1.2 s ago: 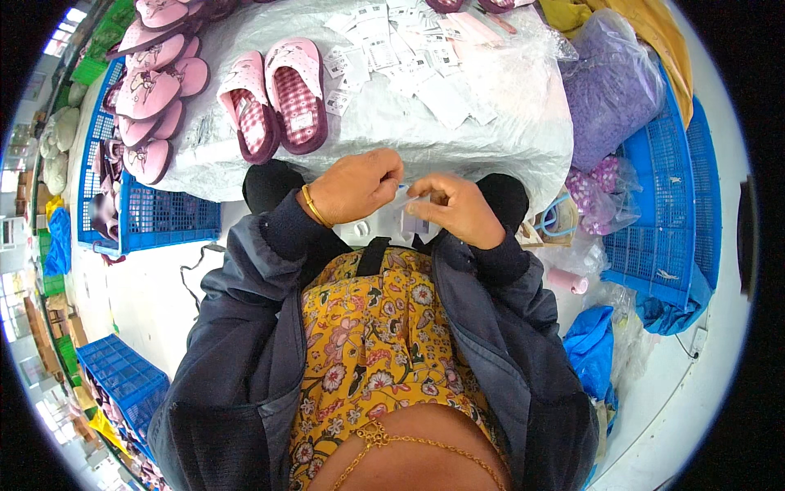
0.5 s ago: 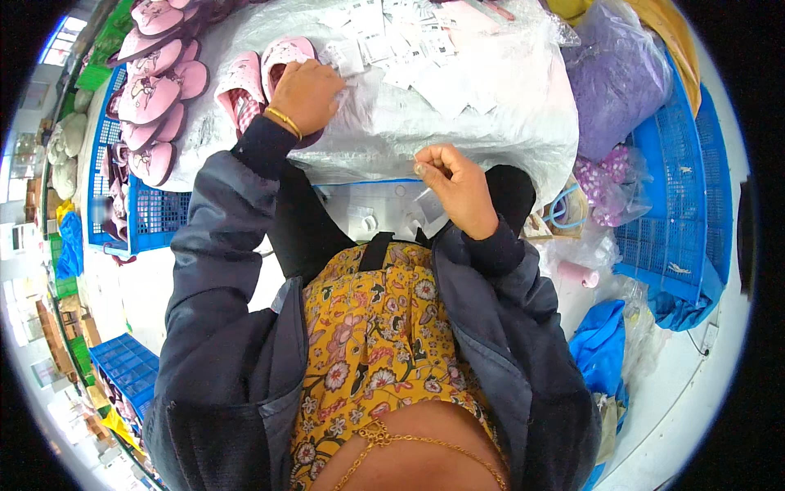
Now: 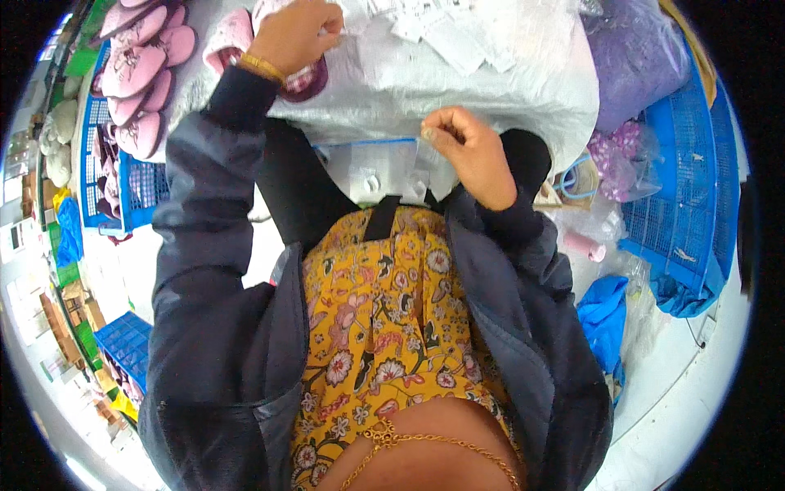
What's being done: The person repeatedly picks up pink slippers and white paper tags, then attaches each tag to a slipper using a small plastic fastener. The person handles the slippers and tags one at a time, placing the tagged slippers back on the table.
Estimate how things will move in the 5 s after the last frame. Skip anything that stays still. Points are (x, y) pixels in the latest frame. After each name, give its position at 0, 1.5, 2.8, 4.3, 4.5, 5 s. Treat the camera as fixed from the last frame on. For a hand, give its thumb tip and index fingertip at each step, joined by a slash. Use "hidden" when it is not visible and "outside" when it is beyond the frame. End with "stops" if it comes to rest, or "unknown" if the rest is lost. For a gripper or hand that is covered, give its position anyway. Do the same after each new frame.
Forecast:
pink slipper with plaid insole: (228, 44) (228, 44) (213, 76) (225, 74) (225, 73) (187, 83)
pink slipper with plaid insole: (294, 49) (294, 49) (292, 42) (301, 42) (302, 41) (280, 40)
white paper tag: (434, 169) (399, 162) (311, 135) (319, 136) (322, 135) (316, 128)
thin plastic tag fastener: (427, 133) (401, 128) (293, 51) (293, 48) (295, 46) (269, 46)
left hand: (336, 40)/(330, 32) (391, 119)/(391, 118) (273, 52)/(284, 34) (284, 45)/(291, 37) (283, 45)/(291, 34) (249, 43)/(251, 33)
right hand: (427, 135)/(427, 127) (406, 130)/(408, 122) (292, 54)/(298, 43) (289, 57)/(302, 39) (292, 55)/(305, 38) (280, 48)/(280, 45)

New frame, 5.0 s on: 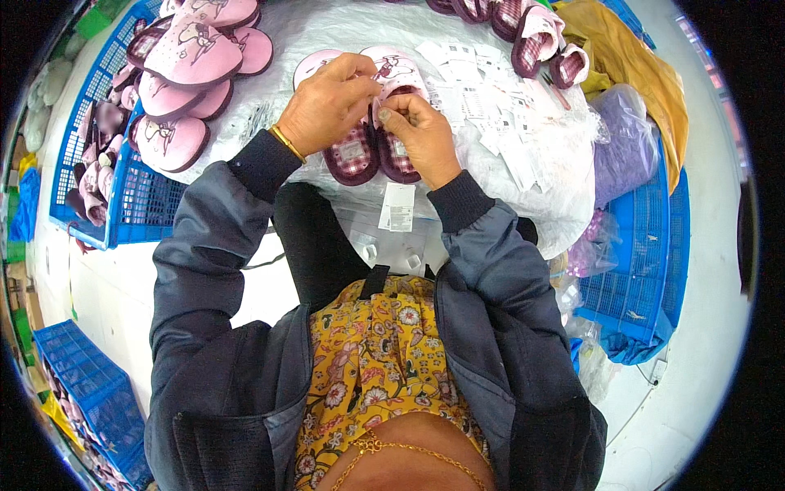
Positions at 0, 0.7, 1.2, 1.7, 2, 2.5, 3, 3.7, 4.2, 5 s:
white paper tag: (397, 206) (395, 207) (398, 206) (399, 205) (397, 206) (396, 203) (390, 201) (394, 135) stops
thin plastic tag fastener: (378, 108) hidden hidden hidden hidden (409, 150) hidden hidden (377, 120) (391, 123)
left hand: (365, 96)/(373, 89) (342, 116)/(355, 99) (345, 117)/(359, 101) (346, 117)/(360, 104) (351, 109)/(359, 101) (342, 92)/(348, 81) (339, 89)/(341, 81) (343, 97)/(343, 92) (350, 89)/(354, 89) (383, 122)/(385, 121)
right hand: (383, 114)/(382, 109) (369, 130)/(375, 110) (371, 129)/(377, 109) (371, 121)/(377, 105) (371, 121)/(375, 104) (408, 157)/(420, 144) (401, 188)/(427, 173) (400, 142)/(403, 122) (406, 140)/(403, 125) (398, 129)/(406, 126)

